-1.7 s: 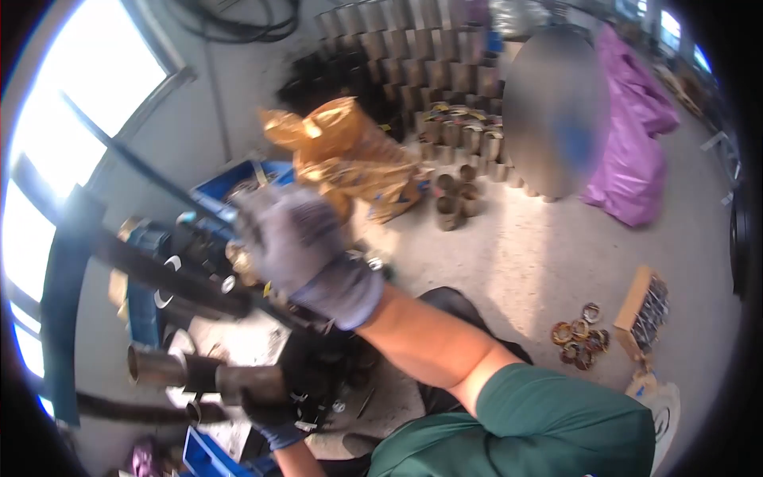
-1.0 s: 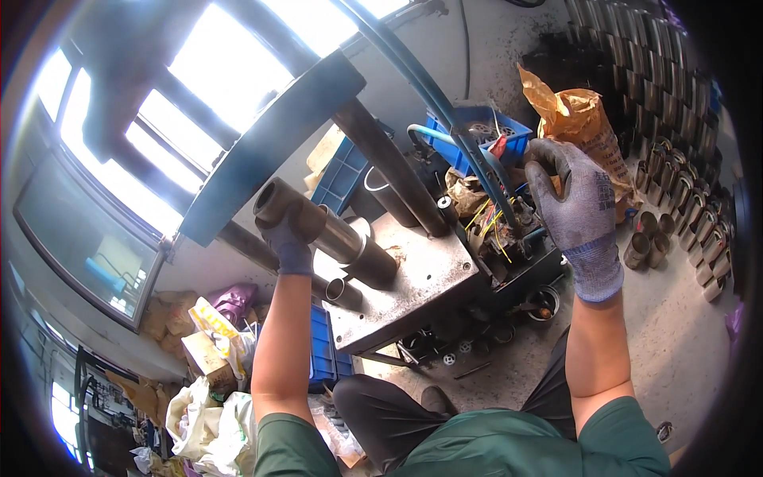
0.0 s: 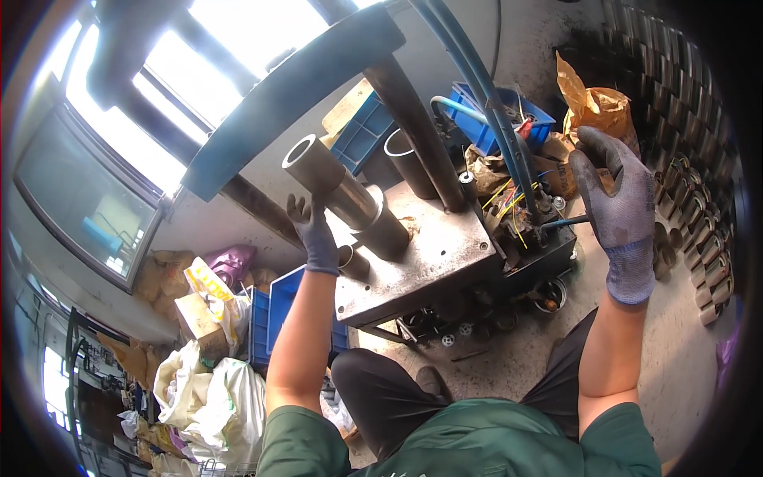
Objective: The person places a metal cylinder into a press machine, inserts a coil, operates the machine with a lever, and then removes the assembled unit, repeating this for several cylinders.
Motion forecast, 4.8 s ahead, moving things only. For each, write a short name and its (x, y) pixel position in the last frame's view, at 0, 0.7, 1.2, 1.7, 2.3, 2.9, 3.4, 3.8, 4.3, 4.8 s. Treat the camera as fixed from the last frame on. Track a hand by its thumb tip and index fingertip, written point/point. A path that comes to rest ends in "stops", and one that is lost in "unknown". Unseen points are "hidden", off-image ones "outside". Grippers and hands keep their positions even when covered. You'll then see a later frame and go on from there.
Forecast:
press lever with ball knob: (572, 221) (560, 212) (561, 226) (553, 210) (570, 280) stops
small thin-walled metal tube: (352, 262) (322, 259) (269, 161) (278, 146) (292, 131) (298, 135) (304, 141) (306, 148) (311, 155) (315, 161)
left hand: (318, 200)/(293, 198) (340, 255)/(316, 253) (299, 161)/(262, 152) (305, 143)/(275, 136) (316, 133)/(295, 139) (321, 135)/(297, 140) (327, 141)/(301, 145) (329, 146)/(304, 149) (332, 152)/(310, 156) (336, 159)/(315, 160)
right hand: (573, 156)/(579, 130) (564, 126)/(574, 87) (564, 151)/(568, 128) (545, 132)/(550, 102) (583, 362)/(601, 346) (582, 356)/(600, 355) (589, 353)/(601, 352) (581, 357)/(599, 357) stops

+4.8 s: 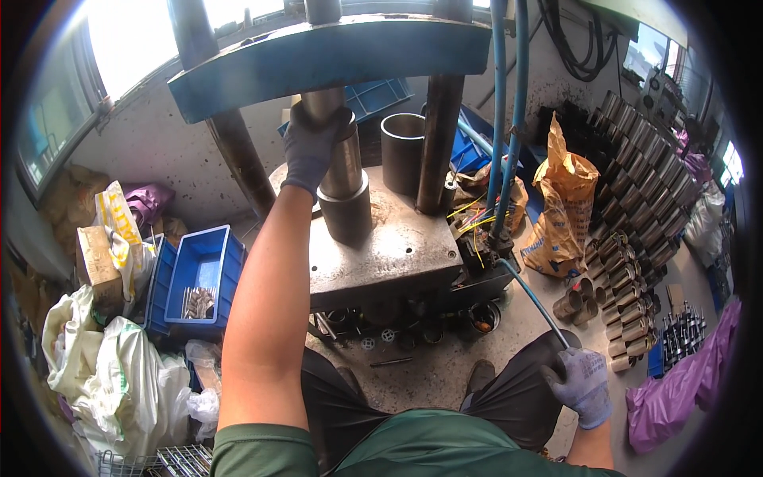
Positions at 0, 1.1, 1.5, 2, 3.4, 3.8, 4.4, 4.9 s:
press lever with ball knob: (536, 303) (556, 242) (539, 281) (542, 298) (543, 222) (545, 222) (544, 272) (560, 289)
small thin-walled metal tube: (322, 105) (329, 118) (324, 120) (323, 124) (322, 151) (323, 143) (276, 235) (299, 232)
shiny motor housing with label: (342, 166) (342, 166) (342, 166) (342, 166) (342, 161) (344, 156) (289, 223) (298, 234)
left hand: (348, 113)/(315, 106) (353, 123)/(318, 115) (347, 124)/(316, 115) (348, 126)/(314, 113) (350, 157)/(328, 150) (356, 147)/(336, 131) (306, 228)/(287, 229) (318, 233)/(296, 228)
right hand: (543, 373)/(563, 372) (579, 203)/(584, 178) (563, 340)/(563, 316) (556, 357)/(564, 351) (554, 141)/(565, 120) (563, 150)/(567, 128) (580, 285)/(583, 257) (453, 324)/(445, 297)

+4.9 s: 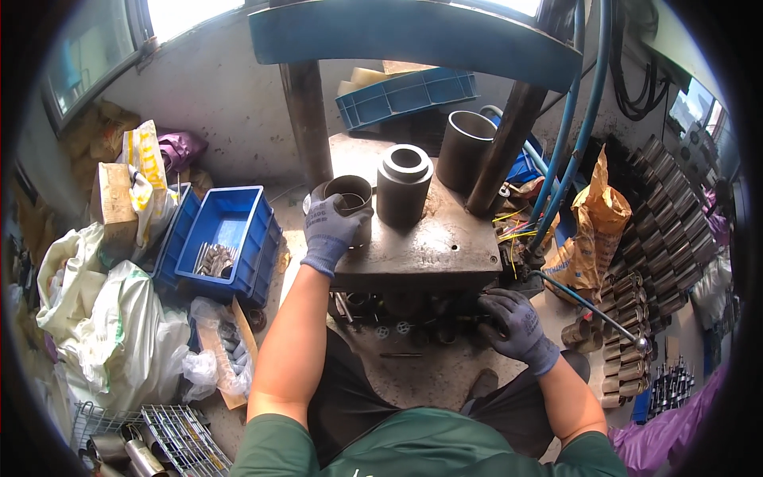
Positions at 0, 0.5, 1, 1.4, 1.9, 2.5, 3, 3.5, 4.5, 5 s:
shiny motor housing with label: (348, 209) (407, 206) (465, 270) (467, 270) (459, 259) (475, 266) (481, 265) (505, 311) (526, 419) (562, 356)
left hand: (366, 212)/(342, 202) (356, 209)/(355, 184) (433, 244)/(434, 220) (440, 243)/(455, 241) (447, 249)/(460, 251) (468, 262)/(465, 255) (479, 294)/(464, 251) (454, 326)/(457, 309) (388, 358)/(392, 337) (388, 358)/(392, 339)
right hand: (486, 328)/(484, 300) (466, 338)/(484, 272) (506, 276)/(450, 281) (498, 279)/(465, 268) (454, 299)/(495, 259) (513, 268)/(476, 263) (519, 272)/(480, 267) (526, 318)/(515, 305) (520, 410)/(529, 408) (573, 352)/(561, 357)

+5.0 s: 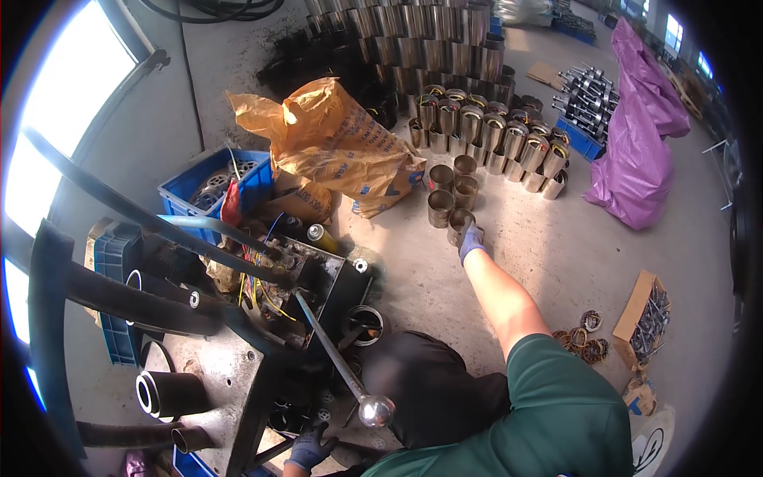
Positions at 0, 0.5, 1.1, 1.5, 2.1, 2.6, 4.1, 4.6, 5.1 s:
narrow thick-walled steel tube: (149, 390) (149, 390) (149, 390) (149, 390) (152, 381) hidden (268, 303) (207, 369) (201, 360)
shiny motor housing with label: (461, 227) (453, 197) (443, 203) stops
wide dark steel die cylinder: (176, 395) (176, 395) (176, 395) (176, 395) (184, 391) (217, 357) (215, 396) (195, 405) (178, 394)
copper stator coil with wires: hidden hidden hidden hidden hidden (187, 407) (202, 460) stops
left hand: (338, 441)/(326, 423) (341, 443)/(329, 426) (336, 423)/(322, 402) (208, 411)/(206, 399) (184, 406)/(186, 397) (186, 393)/(185, 387) (235, 392)/(214, 382) (181, 422)/(162, 413) (179, 436)/(172, 426)
right hand: (464, 215)/(464, 227) (450, 196)/(449, 201) (394, 301)/(375, 283) (254, 430)/(221, 413) (174, 411)/(138, 387) (203, 356)/(193, 317) (262, 285)/(268, 263) (218, 362)/(177, 351) (219, 343)/(196, 320)

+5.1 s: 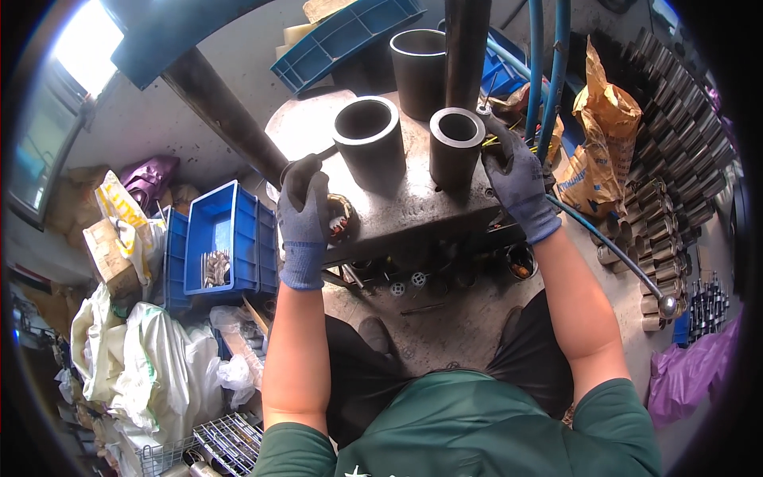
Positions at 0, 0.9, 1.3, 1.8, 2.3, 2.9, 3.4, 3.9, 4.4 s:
copper stator coil with wires: (337, 219) (403, 223) (438, 240) (474, 270) (599, 274) (556, 422) (543, 441) hidden hidden
left hand: (322, 177)/(318, 162) (371, 223)/(388, 204) (410, 249)/(425, 226) (461, 307)/(486, 274) (451, 305)/(469, 282) (426, 317)/(431, 286) (407, 305)/(408, 304) (425, 299)/(432, 297) (447, 263)/(433, 247)
right hand: (486, 156)/(491, 122) (501, 246)/(494, 240) (501, 259)/(493, 245) (489, 256)/(480, 265) (595, 280)/(604, 269) (554, 416)/(554, 426) (542, 435)/(544, 436) (537, 393)/(536, 386) (568, 256)/(571, 252)

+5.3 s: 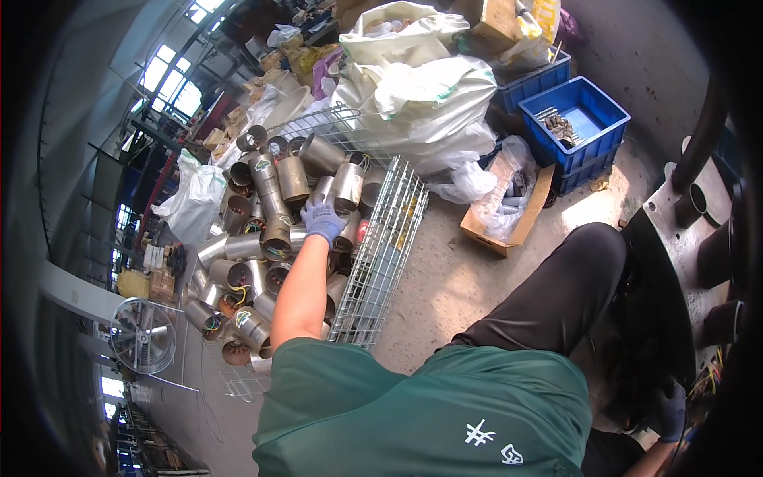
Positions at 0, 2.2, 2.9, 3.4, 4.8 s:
steel motor housing with coil: (322, 197) (432, 316) (432, 316) (477, 256) (462, 238)
steel motor housing with coil: (277, 236) (284, 237) (447, 248) (494, 273) (494, 273)
left hand: (348, 216)/(329, 193) (300, 220)/(297, 216) (428, 235)/(432, 228) (473, 266)/(473, 259) (425, 239)/(426, 228)
right hand: (660, 394)/(669, 380) (652, 410)/(663, 393) (646, 420)/(658, 407) (643, 423)/(649, 417) (641, 417)/(651, 408)

